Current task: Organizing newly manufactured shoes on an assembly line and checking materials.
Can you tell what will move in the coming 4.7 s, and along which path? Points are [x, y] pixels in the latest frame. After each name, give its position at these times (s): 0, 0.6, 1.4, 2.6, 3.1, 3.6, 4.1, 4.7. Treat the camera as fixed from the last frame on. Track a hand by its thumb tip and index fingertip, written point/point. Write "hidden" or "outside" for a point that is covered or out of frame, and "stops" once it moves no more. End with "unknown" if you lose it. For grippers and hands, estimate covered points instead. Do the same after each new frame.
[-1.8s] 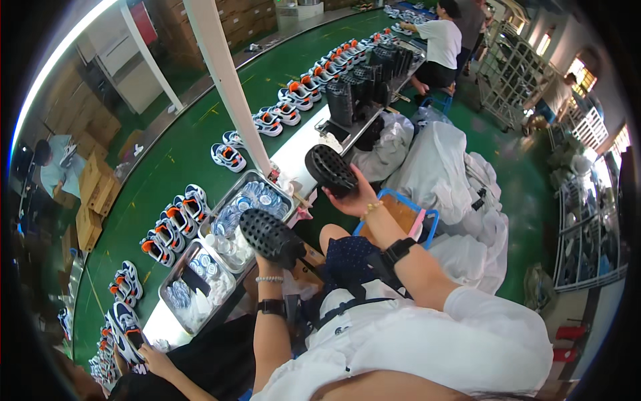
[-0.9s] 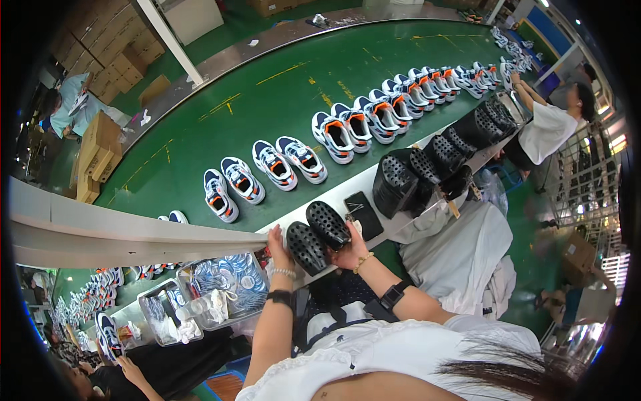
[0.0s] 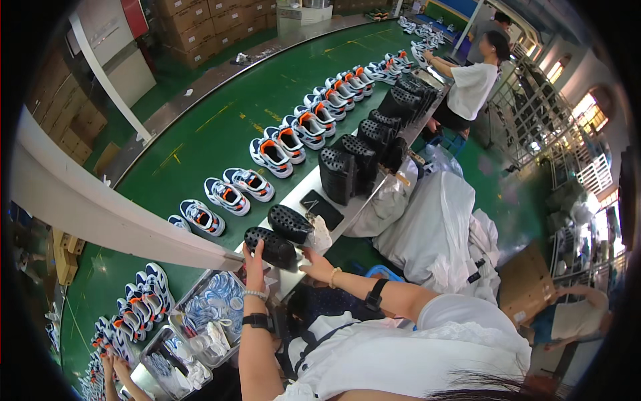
stack of black perforated shoe inserts: [270, 248] [277, 238] [286, 236] [384, 130] [384, 128] [386, 117] stops
stack of black perforated shoe inserts: [290, 224] [290, 224] hidden [294, 236] [305, 201] [298, 220] [303, 207] [347, 113]
left hand: [260, 242]/[247, 238] [236, 310]/[247, 299] [248, 333]/[256, 323] [280, 263]/[264, 262] [280, 218]/[275, 218] [277, 207]/[281, 216] [282, 202]/[287, 204] [309, 132]/[320, 129]
right hand: [297, 265]/[301, 246] [284, 263]/[295, 235] [290, 264]/[304, 235] [386, 144]/[397, 132] [386, 146]/[396, 134] [326, 210]/[326, 220] [311, 200]/[309, 216] [362, 153]/[365, 119]

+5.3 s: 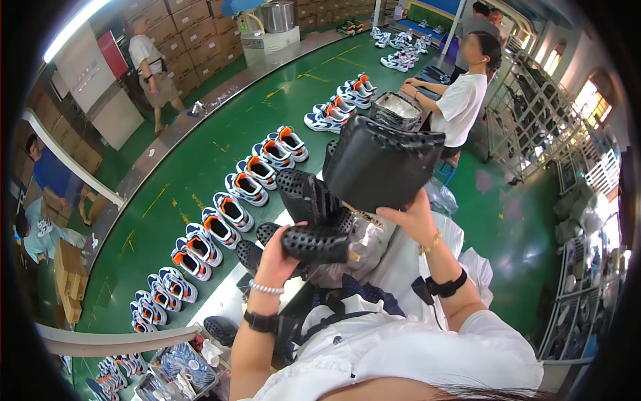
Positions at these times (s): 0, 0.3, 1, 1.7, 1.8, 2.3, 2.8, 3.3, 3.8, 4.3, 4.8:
stack of black perforated shoe inserts: [381, 165] [358, 146] [359, 126] [359, 126] [359, 126] [359, 126] [359, 126] [359, 126] [359, 126] [359, 126] hidden
small stack of black shoe inserts: [316, 244] [277, 266] [259, 280] [285, 228] [289, 228] [349, 131] [336, 148] [339, 149] [339, 149] hidden hidden
small stack of black shoe inserts: [220, 330] [220, 330] [220, 330] [220, 330] [220, 330] [220, 330] [228, 316] [243, 307] [262, 242] [320, 143] [309, 155]
left hand: [286, 227]/[302, 224] [243, 263]/[257, 256] [226, 285]/[235, 274] [249, 225]/[267, 218] [252, 223]/[270, 217] [206, 299]/[196, 302] [232, 311]/[212, 319] [245, 303]/[225, 310] [238, 244]/[241, 239] [292, 170]/[283, 161] [231, 241]/[230, 236]
right hand: [374, 213]/[387, 178] [346, 184]/[365, 164] [326, 203]/[338, 174] [337, 167]/[343, 147] [328, 212]/[322, 178] [355, 167]/[363, 142] [345, 168]/[353, 146] [385, 156]/[391, 143] [307, 252]/[296, 208] [321, 158]/[334, 135] [321, 160]/[334, 142]

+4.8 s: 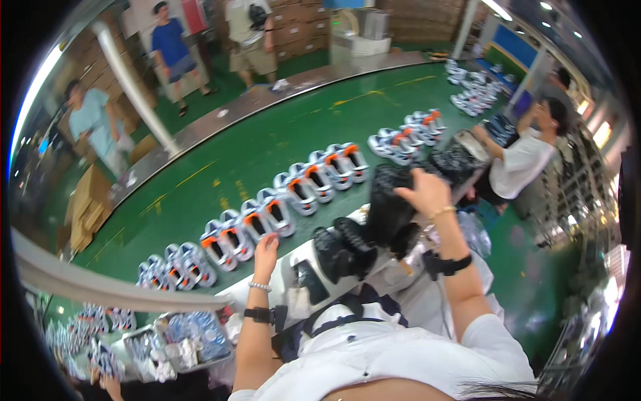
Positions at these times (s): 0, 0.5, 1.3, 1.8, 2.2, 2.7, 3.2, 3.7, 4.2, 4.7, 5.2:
black perforated shoe insert: hidden hidden hidden [367, 180] [257, 242] hidden hidden hidden hidden hidden hidden
black perforated shoe insert: hidden hidden hidden hidden hidden hidden hidden hidden [450, 172] [423, 157] [248, 246]
left hand: [282, 238]/[282, 232] [242, 239]/[232, 238] [244, 246]/[242, 250] [261, 258]/[257, 254] [252, 264]/[251, 265] [254, 274]/[243, 266] [256, 275]/[247, 265] [241, 265]/[237, 262] [259, 254]/[250, 246] [276, 249]/[258, 237] [266, 265]/[254, 257]
right hand: [405, 191]/[421, 177] [417, 191]/[431, 177] [422, 195]/[435, 180] [375, 203]/[388, 181] [264, 252]/[277, 238] [237, 258]/[246, 255] [235, 257]/[240, 256] [377, 195]/[377, 182] [456, 198]/[460, 182] [424, 179]/[432, 165] [254, 253]/[260, 247]

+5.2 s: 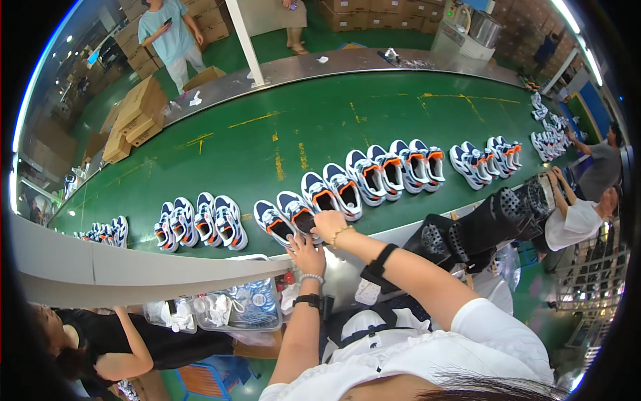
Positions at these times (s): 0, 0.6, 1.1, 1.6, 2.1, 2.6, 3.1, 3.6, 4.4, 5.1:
black perforated shoe insert: hidden hidden hidden [513, 203] [396, 210] hidden hidden hidden hidden hidden
black perforated shoe insert: hidden hidden hidden hidden hidden hidden hidden hidden [537, 214] [362, 215]
white, navy and orange sneaker: [343, 191] [343, 191] [343, 191] [343, 191] [343, 191] [343, 191] [343, 191] [343, 191] [337, 204] [350, 208]
left hand: [317, 246]/[307, 233] [314, 244]/[307, 233] [326, 220]/[318, 208] [328, 231]/[320, 226] [342, 230]/[333, 228] [342, 248]/[329, 233] [331, 239]/[323, 225] [329, 199]/[326, 190] [355, 220]/[347, 217] [371, 241]/[363, 227]
right hand: [311, 231]/[320, 225] [302, 219]/[303, 218] [457, 202]/[458, 191] [517, 217]/[528, 208] [404, 220]/[418, 209] [319, 217]/[328, 218] [314, 216]/[316, 216] [530, 211]/[532, 200] [539, 235]/[544, 221] [370, 224]/[376, 217]

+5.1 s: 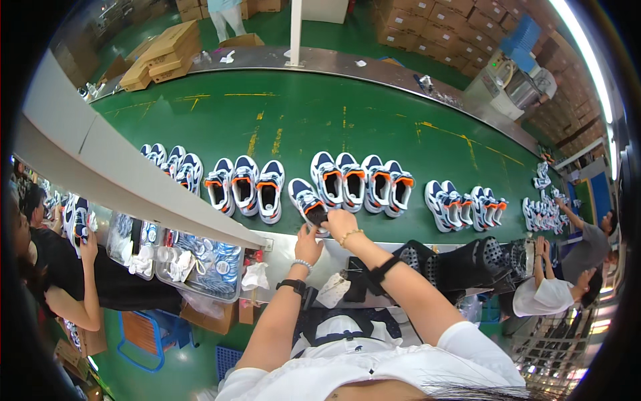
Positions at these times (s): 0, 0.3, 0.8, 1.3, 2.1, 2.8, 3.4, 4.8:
black perforated shoe insert: hidden hidden hidden hidden [499, 248] [335, 209] hidden hidden
white, navy and orange sneaker: [309, 205] [305, 201] [302, 195] [303, 191] [306, 184] stops
white, navy and orange sneaker: [327, 179] [327, 179] [327, 179] [327, 179] [308, 205] [330, 200] [328, 196] hidden
white, navy and orange sneaker: [350, 181] [350, 181] [350, 181] [350, 181] [350, 181] [350, 181] [350, 181] [329, 178]
left hand: [319, 244]/[316, 227] [314, 241]/[313, 229] [296, 228]/[291, 217] [327, 199]/[317, 183] [321, 223]/[317, 222] [325, 200]/[318, 204] [323, 207]/[320, 197] [351, 193]/[331, 186]
right hand: [321, 226]/[330, 222] [312, 214]/[314, 217] [295, 218]/[297, 212] [509, 248]/[518, 247] [498, 267]/[512, 268] [330, 217]/[341, 216] [321, 210]/[325, 211] [533, 284]/[531, 285]

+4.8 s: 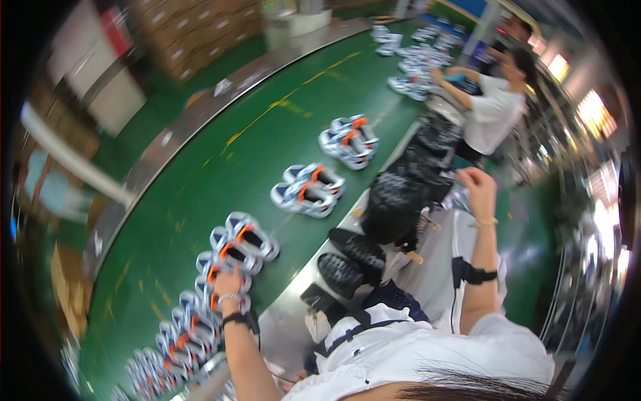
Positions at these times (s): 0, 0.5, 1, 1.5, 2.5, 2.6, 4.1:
black perforated shoe insert: hidden [424, 176] [456, 165] [257, 281] hidden hidden hidden
white, navy and orange sneaker: [222, 271] [241, 271] [251, 276] [250, 271] [234, 283] stops
white, navy and orange sneaker: [235, 252] [235, 252] [235, 252] [235, 252] [235, 252] [235, 252] [261, 247]
left hand: [245, 265]/[231, 272] [275, 276]/[262, 276] [275, 287]/[268, 283] [277, 296]/[264, 286] [249, 302]/[243, 297] [250, 298]/[243, 291] [291, 259]/[264, 246]
right hand: [465, 177]/[466, 176] [449, 198]/[450, 178] [460, 181]/[467, 162] [268, 285]/[272, 277] [271, 295]/[257, 285] [286, 285]/[272, 276] [432, 187]/[441, 167]

